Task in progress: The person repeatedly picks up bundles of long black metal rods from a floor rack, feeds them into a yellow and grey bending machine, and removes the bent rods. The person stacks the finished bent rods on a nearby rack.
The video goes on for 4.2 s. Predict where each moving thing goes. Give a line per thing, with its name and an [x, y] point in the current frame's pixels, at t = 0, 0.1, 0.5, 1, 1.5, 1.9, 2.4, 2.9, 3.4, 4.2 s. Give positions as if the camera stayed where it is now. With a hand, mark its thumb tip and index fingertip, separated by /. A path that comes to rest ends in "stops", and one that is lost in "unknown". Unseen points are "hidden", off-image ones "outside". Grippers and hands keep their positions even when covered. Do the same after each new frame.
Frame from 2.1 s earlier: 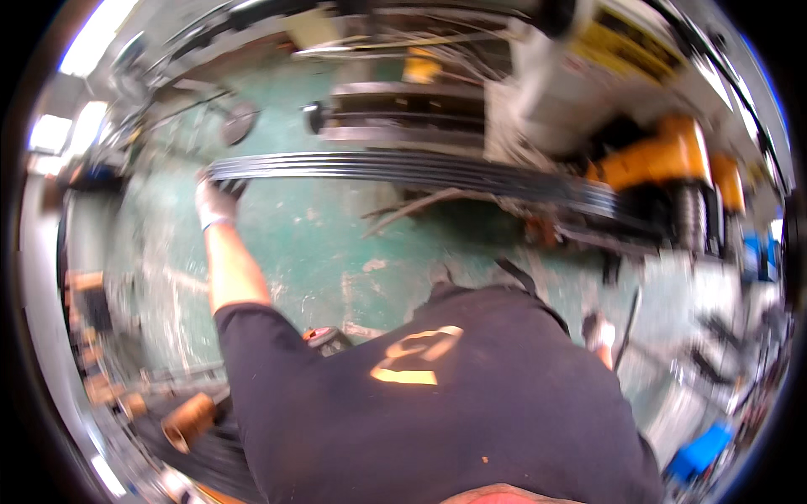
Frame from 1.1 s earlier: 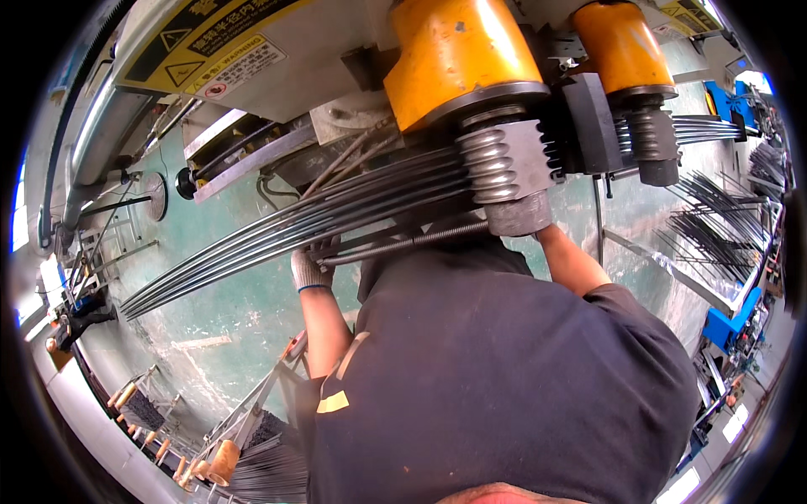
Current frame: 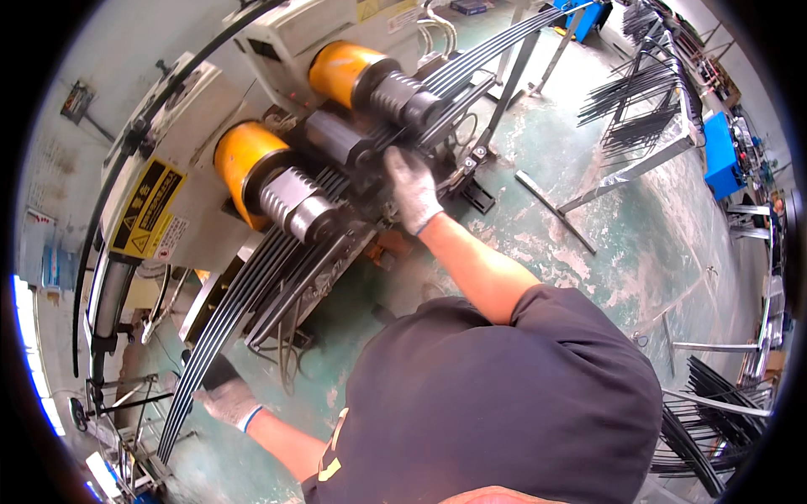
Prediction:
bundle of long black metal rods: [338, 183] [327, 184] [322, 191] [342, 178] [358, 156] [360, 154] [359, 156] [362, 161] [362, 180] [366, 180]
left hand: [192, 392]/[198, 366] [188, 395]/[194, 380] [124, 388]/[111, 376] [39, 265]/[47, 246] [116, 84]/[109, 80] [118, 83]/[111, 71] [117, 86]/[109, 72] [116, 84]/[110, 79] [88, 114]/[97, 112] [81, 132]/[95, 142]
right hand: [390, 151]/[386, 151] [378, 143]/[373, 145] [364, 134]/[367, 131] [360, 130]/[364, 127] [361, 133]/[362, 121] [360, 135]/[360, 124] [357, 139]/[358, 126] [360, 133]/[359, 125] [363, 148]/[362, 146] [355, 159]/[355, 158]

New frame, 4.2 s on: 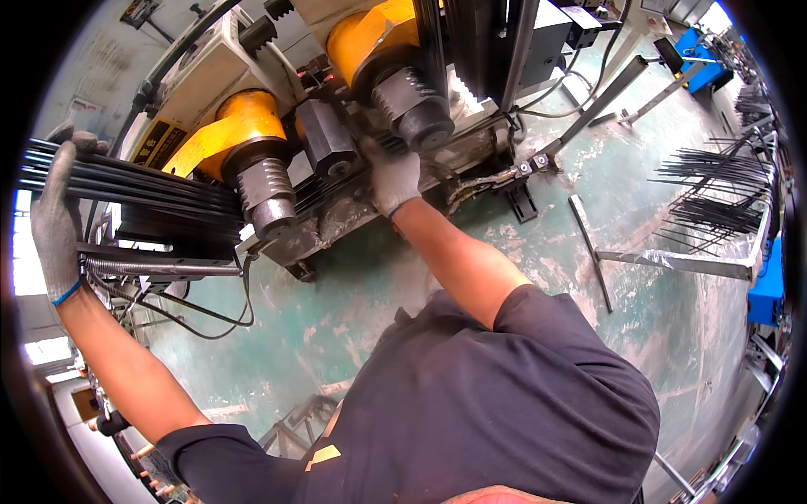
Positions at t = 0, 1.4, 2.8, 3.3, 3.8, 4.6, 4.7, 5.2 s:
bundle of long black metal rods: [343, 189] [758, 275] hidden hidden hidden hidden hidden hidden
left hand: [68, 147]/[87, 139] [593, 312]/[591, 298] outside outside outside outside outside outside/[258, 499]
right hand: [366, 146]/[371, 141] [758, 259]/[758, 266] [252, 452]/[245, 423] [248, 477]/[242, 470] [247, 475]/[238, 468] [257, 497]/[251, 483] [258, 497]/[255, 489] [389, 471]/[380, 466]

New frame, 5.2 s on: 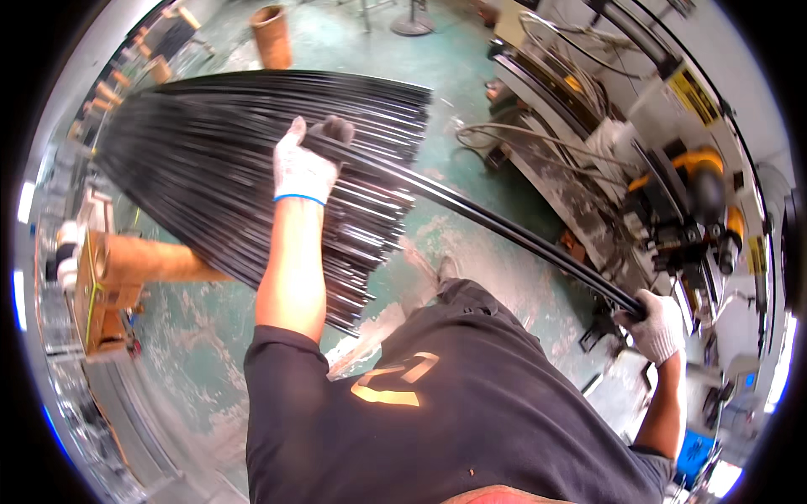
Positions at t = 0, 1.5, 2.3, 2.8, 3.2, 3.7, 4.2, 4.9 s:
bundle of long black metal rods: [322, 142] [688, 222] [664, 202] [663, 199] [661, 201] [638, 158] [615, 158] [659, 193]
left hand: [307, 123]/[330, 123] [600, 81]/[603, 91] [581, 69]/[589, 76] [585, 72]/[593, 79] [611, 99]/[614, 108] [521, 25]/[535, 35] outside [452, 4]/[456, 16]
right hand: [620, 319]/[633, 307] [707, 267]/[704, 263] [693, 255]/[689, 250] [673, 279]/[672, 277] [641, 288]/[651, 283] [629, 291]/[622, 288] [583, 290]/[577, 288] [607, 255]/[600, 256]

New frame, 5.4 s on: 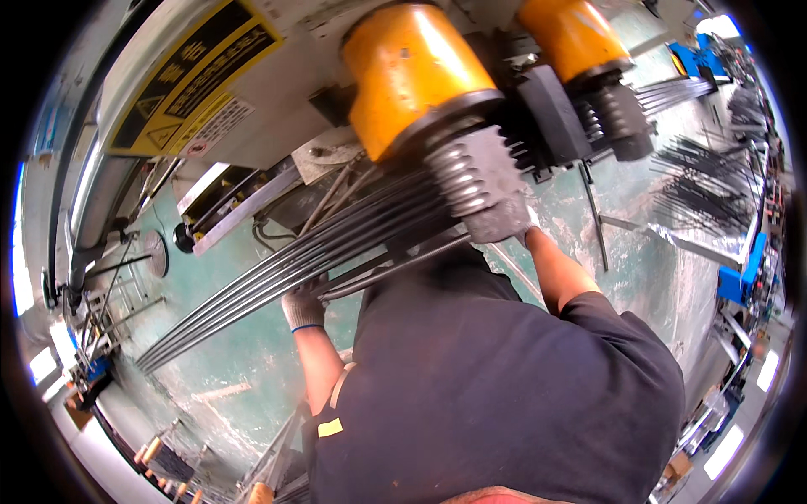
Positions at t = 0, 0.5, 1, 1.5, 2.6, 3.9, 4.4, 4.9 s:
bundle of long black metal rods: [410, 202] [410, 202] [507, 134] [460, 113] [503, 133] [500, 130] [503, 127] [499, 134]
left hand: [290, 276]/[302, 265] [322, 271]/[325, 257] [233, 298]/[241, 273] [141, 350]/[139, 306] unknown
right hand: [499, 209]/[498, 215] [512, 255]/[511, 262] [572, 153]/[558, 140] [555, 97]/[537, 92] [564, 109]/[562, 90] [554, 108]/[550, 91] [531, 114]/[526, 104] [537, 115]/[531, 109]

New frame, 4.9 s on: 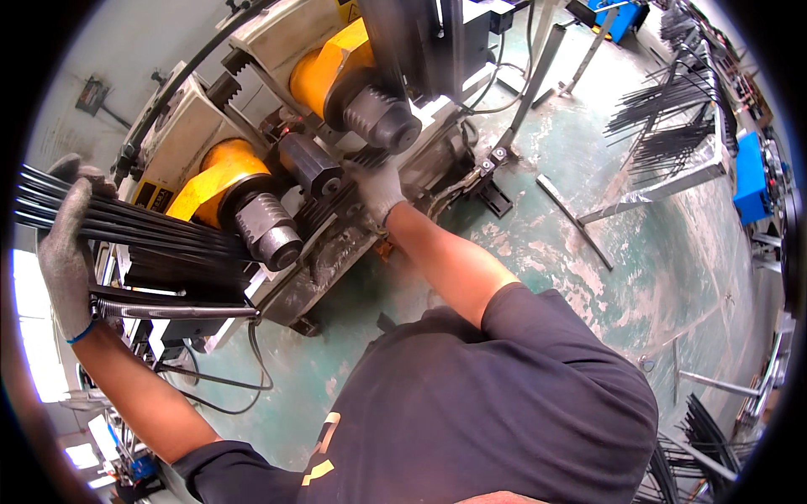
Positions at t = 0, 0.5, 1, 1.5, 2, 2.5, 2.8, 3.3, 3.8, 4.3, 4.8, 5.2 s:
bundle of long black metal rods: [340, 195] [339, 199] [354, 204] [665, 230] [715, 162] hidden hidden hidden hidden hidden hidden hidden
left hand: [79, 191]/[88, 178] [78, 212]/[91, 199] [57, 273]/[62, 244] [376, 359]/[388, 342] [600, 242]/[589, 231] [568, 291]/[557, 284] [487, 429]/[474, 429] outside outside outside outside outside
right hand: [347, 166]/[348, 163] [346, 169]/[346, 168] [354, 177]/[355, 168] [648, 203]/[645, 205] [721, 153]/[721, 155] [627, 210]/[629, 210] [533, 274]/[535, 265] outside outside outside outside outside

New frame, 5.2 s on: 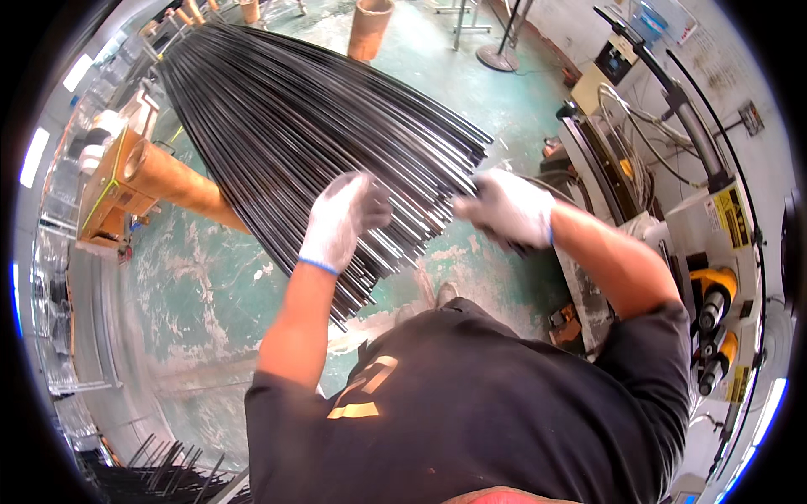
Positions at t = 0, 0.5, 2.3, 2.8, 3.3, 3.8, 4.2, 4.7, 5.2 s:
bundle of long black metal rods: [334, 107] [436, 195] [678, 303] [666, 304] [677, 337] [677, 297] [668, 247] [639, 229] [646, 231]
left hand: [364, 178]/[374, 181] [451, 189]/[459, 194] [657, 198]/[660, 205] [634, 153]/[637, 161] [635, 160]/[637, 167] [661, 206]/[661, 217] [619, 123]/[628, 136] [543, 42]/[546, 49] [549, 46]/[552, 47]
right hand: [458, 209]/[486, 220] [599, 421]/[608, 418] [692, 356]/[688, 355] [677, 362]/[675, 357] [675, 372]/[670, 364] [642, 388]/[651, 380] [604, 388]/[605, 378] [548, 368]/[543, 361] [576, 343]/[572, 342]

